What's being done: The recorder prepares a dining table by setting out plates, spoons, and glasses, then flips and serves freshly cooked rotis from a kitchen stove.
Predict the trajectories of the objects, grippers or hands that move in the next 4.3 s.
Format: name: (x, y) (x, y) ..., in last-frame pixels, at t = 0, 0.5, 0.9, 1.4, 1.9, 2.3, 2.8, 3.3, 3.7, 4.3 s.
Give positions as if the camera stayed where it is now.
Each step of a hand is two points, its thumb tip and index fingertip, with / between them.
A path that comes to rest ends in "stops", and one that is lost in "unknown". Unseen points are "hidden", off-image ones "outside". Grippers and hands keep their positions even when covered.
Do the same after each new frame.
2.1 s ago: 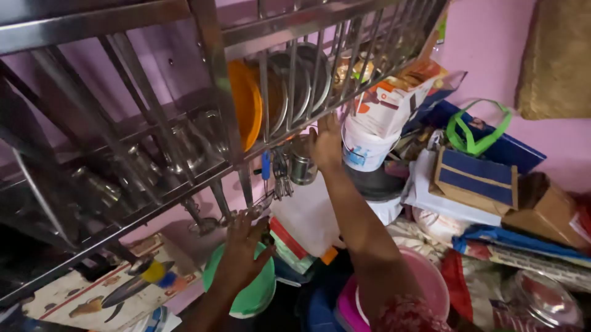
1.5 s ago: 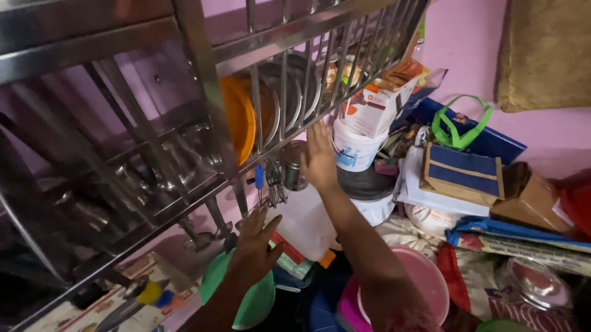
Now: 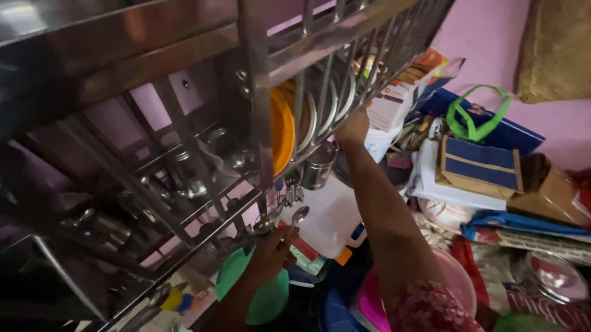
small steel spoon: hidden hidden hidden (331, 247) (336, 311) outside outside outside hidden hidden
small steel spoon: (295, 222) (293, 224) (297, 229) (286, 228) (340, 289) (390, 327) outside outside outside hidden
left hand: (291, 239)/(297, 231) (287, 243)/(294, 232) (290, 249)/(297, 235) (287, 253)/(290, 236) (330, 306)/(342, 304) outside outside outside outside unknown
right hand: (343, 109)/(348, 104) (333, 110)/(337, 106) (343, 140)/(341, 130) (360, 234)/(357, 231) (368, 292)/(362, 289) outside outside outside unknown

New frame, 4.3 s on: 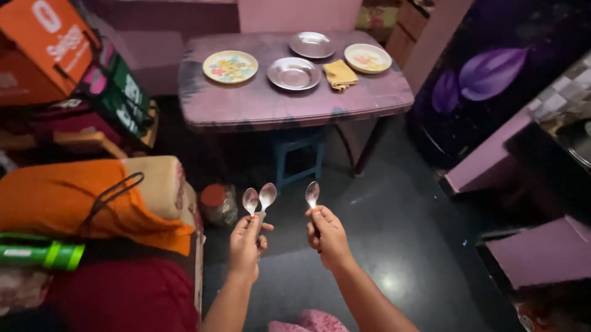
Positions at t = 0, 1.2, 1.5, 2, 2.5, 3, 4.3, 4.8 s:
small steel spoon: (313, 203) (354, 105) (355, 88) (327, 70) (305, 60) (311, 46) hidden hidden
small steel spoon: (265, 205) (303, 104) (304, 83) (288, 69) (294, 68) (304, 50) hidden (326, 45)
small steel spoon: (251, 208) (298, 108) (299, 88) (283, 74) (290, 70) (299, 52) (329, 49) (331, 46)
yellow cloth: (340, 75) (340, 75) (340, 75) (340, 75) (340, 75) (336, 78) (343, 30) (343, 49)
left hand: (254, 218)/(263, 217) (306, 114)/(305, 108) (306, 95)/(306, 90) (289, 79)/(288, 76) (296, 75)/(297, 73) (307, 54)/(305, 56) (333, 55)/(335, 52) (332, 53)/(334, 52)
right hand: (316, 209)/(308, 215) (356, 115)/(350, 110) (358, 100)/(355, 95) (328, 78)/(328, 74) (301, 68)/(304, 66) (341, 73)/(347, 70) (338, 27)/(340, 22) (338, 37)/(337, 40)

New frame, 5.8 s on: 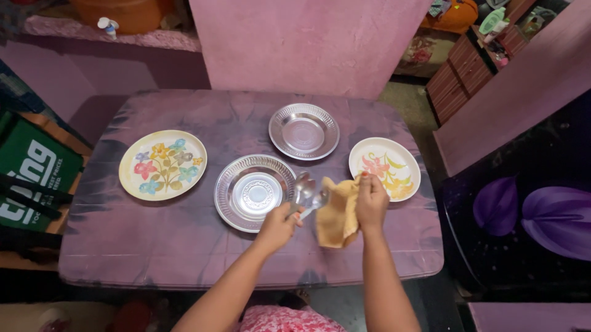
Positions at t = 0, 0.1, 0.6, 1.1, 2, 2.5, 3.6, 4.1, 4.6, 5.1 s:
small steel spoon: (307, 201) (306, 198) (280, 198) (263, 201) (251, 202) stops
small steel spoon: (302, 195) (294, 192) (268, 197) (219, 213) (200, 209) (246, 189) (374, 173) (374, 172) (392, 219) (392, 219)
small steel spoon: (298, 189) (286, 188) (261, 196) (216, 216) (198, 212) (242, 190) (324, 182) (317, 182) (347, 254) (340, 222)
yellow cloth: (338, 212) (349, 220) (337, 241) stops
large ribbed steel plate: (257, 192) (257, 192) (257, 192) (257, 192) (251, 194) (246, 197) (250, 201) stops
left hand: (298, 215)/(302, 211) (292, 212)/(296, 208) (273, 215)/(276, 207) (227, 230)/(229, 223) (207, 222)/(213, 219) (243, 203)/(251, 202) (323, 193)/(329, 194) (317, 195)/(323, 195) (337, 258)/(338, 258) (331, 231)/(334, 232)
right hand: (365, 175)/(359, 179) (362, 179)/(364, 180) (274, 207)/(271, 207) (259, 202)/(265, 201) (287, 196)/(293, 184) (285, 208)/(297, 196) (373, 178)/(374, 174) (377, 179)/(377, 175) (397, 221)/(395, 217) (393, 224)/(389, 216)

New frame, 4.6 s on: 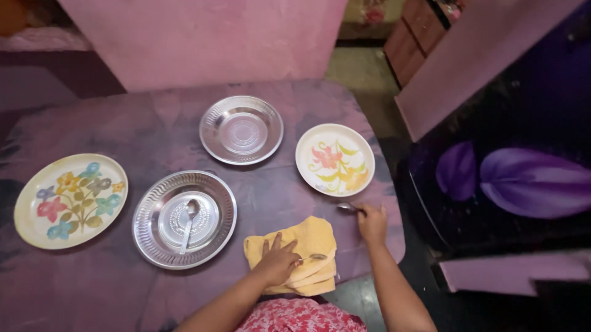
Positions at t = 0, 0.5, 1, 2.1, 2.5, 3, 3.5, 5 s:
small steel spoon: (354, 208) (353, 210) (342, 211) stops
small steel spoon: (308, 258) (296, 228) (277, 208) (195, 236) (144, 242) (57, 248) (35, 257) (22, 248)
large ribbed steel plate: (185, 219) (185, 219) (185, 219) (185, 219) (185, 219) (185, 219) (185, 219) (196, 234)
smaller ribbed steel plate: (241, 130) (241, 130) (241, 130) (241, 130) (241, 130) (241, 130) (241, 130) (219, 118)
cream plate with multicoloured flowers: (71, 200) (71, 200) (71, 200) (66, 204) (46, 193) (23, 192) stops
left hand: (298, 266)/(300, 264) (287, 239)/(292, 238) (275, 228)/(275, 230) (112, 250)/(110, 234) (72, 241)/(75, 227) (56, 266)/(58, 247) (29, 267)/(34, 262) (172, 260)/(152, 240)
right hand: (359, 211)/(356, 206) (354, 215)/(349, 207) (275, 216)/(268, 217) (203, 241)/(209, 239) (155, 247)/(158, 243) (74, 255)/(77, 249) (112, 243)/(112, 227) (242, 150)/(254, 133)

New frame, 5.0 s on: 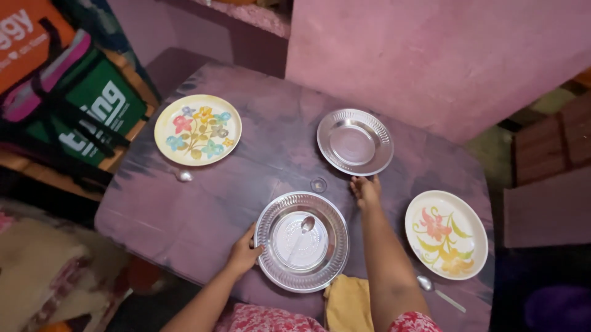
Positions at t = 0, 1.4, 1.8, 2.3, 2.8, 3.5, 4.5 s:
large ribbed steel plate: (301, 242) (310, 274) (274, 254) (249, 230) (236, 242) stops
smaller ribbed steel plate: (355, 142) (354, 139) (354, 139) (354, 139) (349, 138) (343, 125) (343, 125)
left hand: (264, 248)/(256, 220) (272, 282)/(267, 252) (234, 265)/(229, 245) (219, 243)/(204, 226) (265, 229)/(257, 208) (255, 228)/(228, 208) outside
right hand: (358, 179)/(374, 169) (347, 316)/(359, 298) (315, 283)/(332, 266) (302, 234)/(311, 218) (355, 168)/(356, 163) (298, 178)/(310, 155) outside

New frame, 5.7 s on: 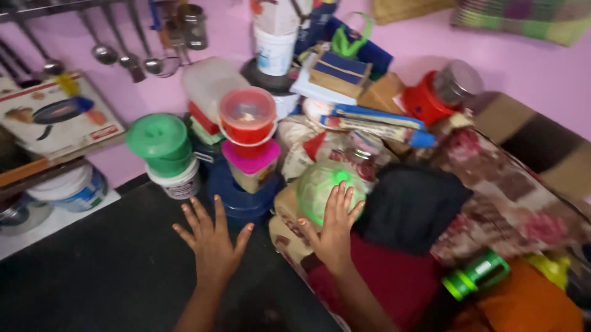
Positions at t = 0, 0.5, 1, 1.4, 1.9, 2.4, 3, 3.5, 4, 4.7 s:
steel tumbler: hidden hidden hidden hidden outside hidden hidden (85, 7) (65, 20) (108, 100)
left hand: (251, 225)/(215, 198) (183, 165)/(149, 139) (125, 148)/(93, 125) (90, 104)/(57, 81) (84, 72)/(59, 57) (44, 44)/(74, 46) (50, 43)/(79, 45) (51, 42)/(76, 41) (54, 50)/(85, 49) (125, 129)/(128, 88)
right hand: (301, 218)/(337, 186) (237, 160)/(271, 132) (176, 134)/(203, 108) (126, 87)/(152, 63) (93, 49)/(113, 25) (61, 1)/outside (78, 10)/outside (90, 16)/(110, 6) (110, 41)/(102, 36) (156, 133)/(155, 123)

